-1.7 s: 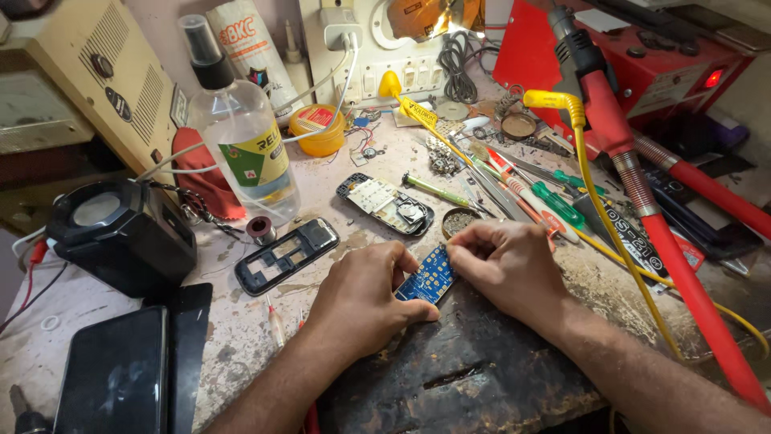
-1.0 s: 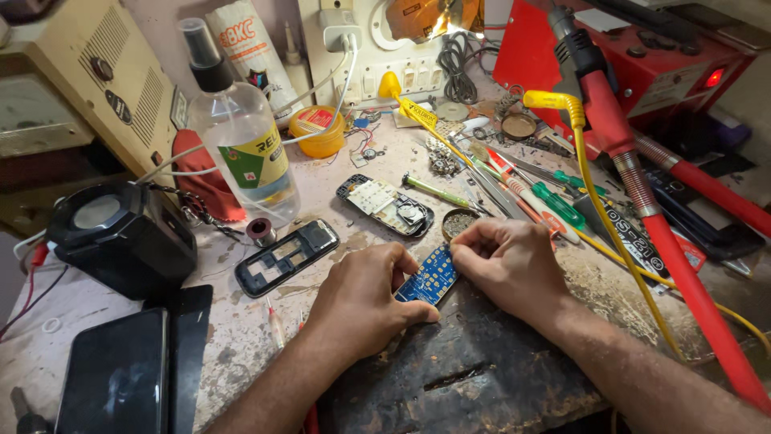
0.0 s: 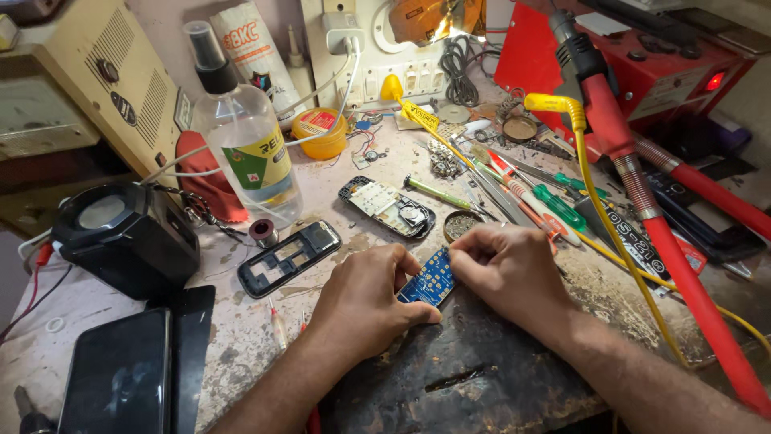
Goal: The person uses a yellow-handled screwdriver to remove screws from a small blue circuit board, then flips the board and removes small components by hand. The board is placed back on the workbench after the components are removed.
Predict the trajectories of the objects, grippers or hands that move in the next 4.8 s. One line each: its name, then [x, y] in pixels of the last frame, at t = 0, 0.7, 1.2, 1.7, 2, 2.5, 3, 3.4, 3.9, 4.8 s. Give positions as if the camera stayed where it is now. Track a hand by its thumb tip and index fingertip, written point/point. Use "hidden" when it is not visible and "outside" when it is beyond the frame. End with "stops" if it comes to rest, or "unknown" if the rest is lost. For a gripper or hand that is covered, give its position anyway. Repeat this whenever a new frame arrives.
small blue circuit board: [429, 281] [427, 283] [430, 281] [429, 282] [427, 283] [418, 294] stops
left hand: [437, 322]/[411, 281] [436, 320]/[411, 277] [439, 320]/[413, 278] [437, 322]/[411, 279] [437, 321]/[411, 279] [394, 319]/[405, 274] [411, 330]/[408, 277] stops
right hand: [451, 256]/[451, 251] [451, 258]/[450, 252] [451, 257]/[450, 251] [447, 260]/[445, 254] [451, 257]/[450, 254] [465, 260]/[456, 254] [458, 284]/[444, 274] stops

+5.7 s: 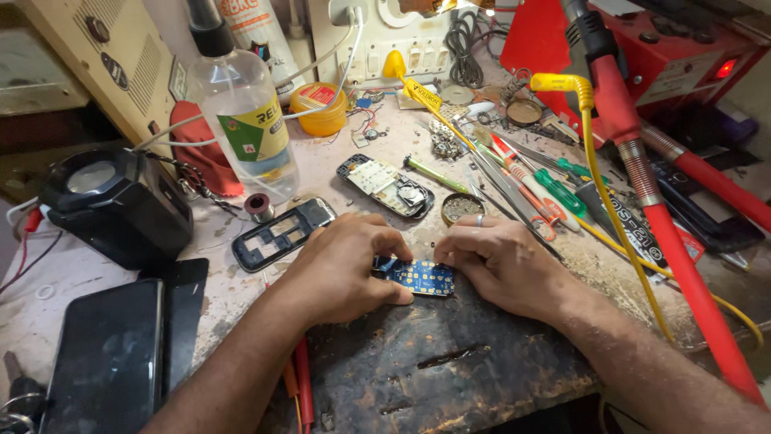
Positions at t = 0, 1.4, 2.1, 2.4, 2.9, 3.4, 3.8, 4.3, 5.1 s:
small blue circuit board: [417, 277] [415, 278] [415, 276] [415, 254] [416, 256] [420, 268] stops
left hand: [408, 305]/[406, 256] [403, 305]/[400, 260] [407, 305]/[400, 258] [420, 293]/[406, 240] [419, 294]/[405, 237] [413, 296]/[410, 248] [410, 296]/[405, 252] stops
right hand: [453, 258]/[444, 258] [454, 261]/[445, 261] [457, 245]/[449, 242] [464, 232]/[458, 213] [454, 244]/[452, 233] [461, 255]/[454, 245] [452, 262]/[448, 252] stops

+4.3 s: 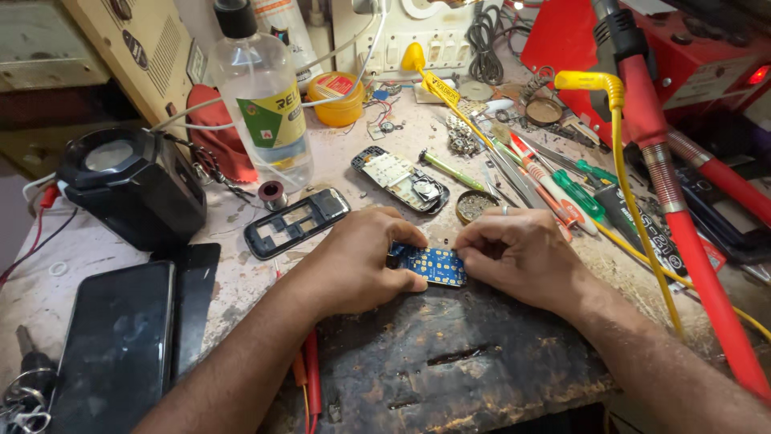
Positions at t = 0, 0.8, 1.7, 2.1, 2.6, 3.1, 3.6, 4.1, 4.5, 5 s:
left hand: [422, 290]/[421, 247] [421, 290]/[420, 248] [419, 292]/[420, 249] [416, 291]/[428, 201] [412, 287]/[419, 209] [412, 285]/[415, 211] [410, 285]/[415, 213] [408, 287]/[413, 208] stops
right hand: [467, 258]/[462, 245] [466, 258]/[461, 248] [471, 257]/[465, 245] [470, 248]/[460, 240] [460, 255]/[451, 253] [457, 256]/[448, 253] [459, 256]/[449, 252] [453, 255]/[448, 249] [450, 258]/[446, 254] [450, 249]/[445, 245]

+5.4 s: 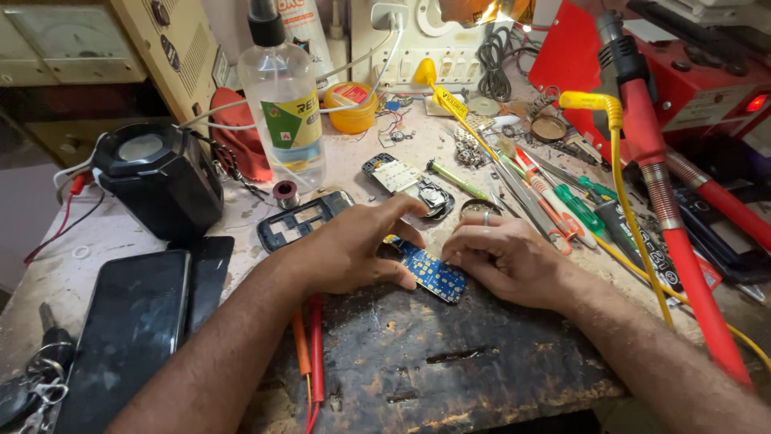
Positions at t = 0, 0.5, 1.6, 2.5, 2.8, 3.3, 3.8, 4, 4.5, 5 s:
small blue circuit board: [430, 271] [430, 272] [428, 273] [427, 273] [428, 273] [432, 272] [408, 261] [399, 255] stops
translucent white keypad membrane: [398, 178] [398, 178] [398, 178] [398, 178] [398, 178] [398, 178] [398, 178] [398, 178] [388, 175] [445, 214]
left hand: [410, 288]/[425, 217] [412, 289]/[425, 217] [409, 288]/[424, 214] [412, 289]/[423, 216] [410, 290]/[423, 217] [412, 288]/[425, 215] [391, 277]/[411, 228] [385, 235]/[391, 208] [357, 187]/[350, 164] [368, 188]/[373, 179]
right hand: [454, 260]/[450, 257] [446, 257]/[445, 251] [439, 258]/[437, 253] [441, 261]/[439, 253] [443, 260]/[439, 253] [447, 260]/[441, 255] [480, 213]/[477, 207] [483, 199]/[482, 183] [395, 165]/[419, 159] [473, 193]/[473, 207]

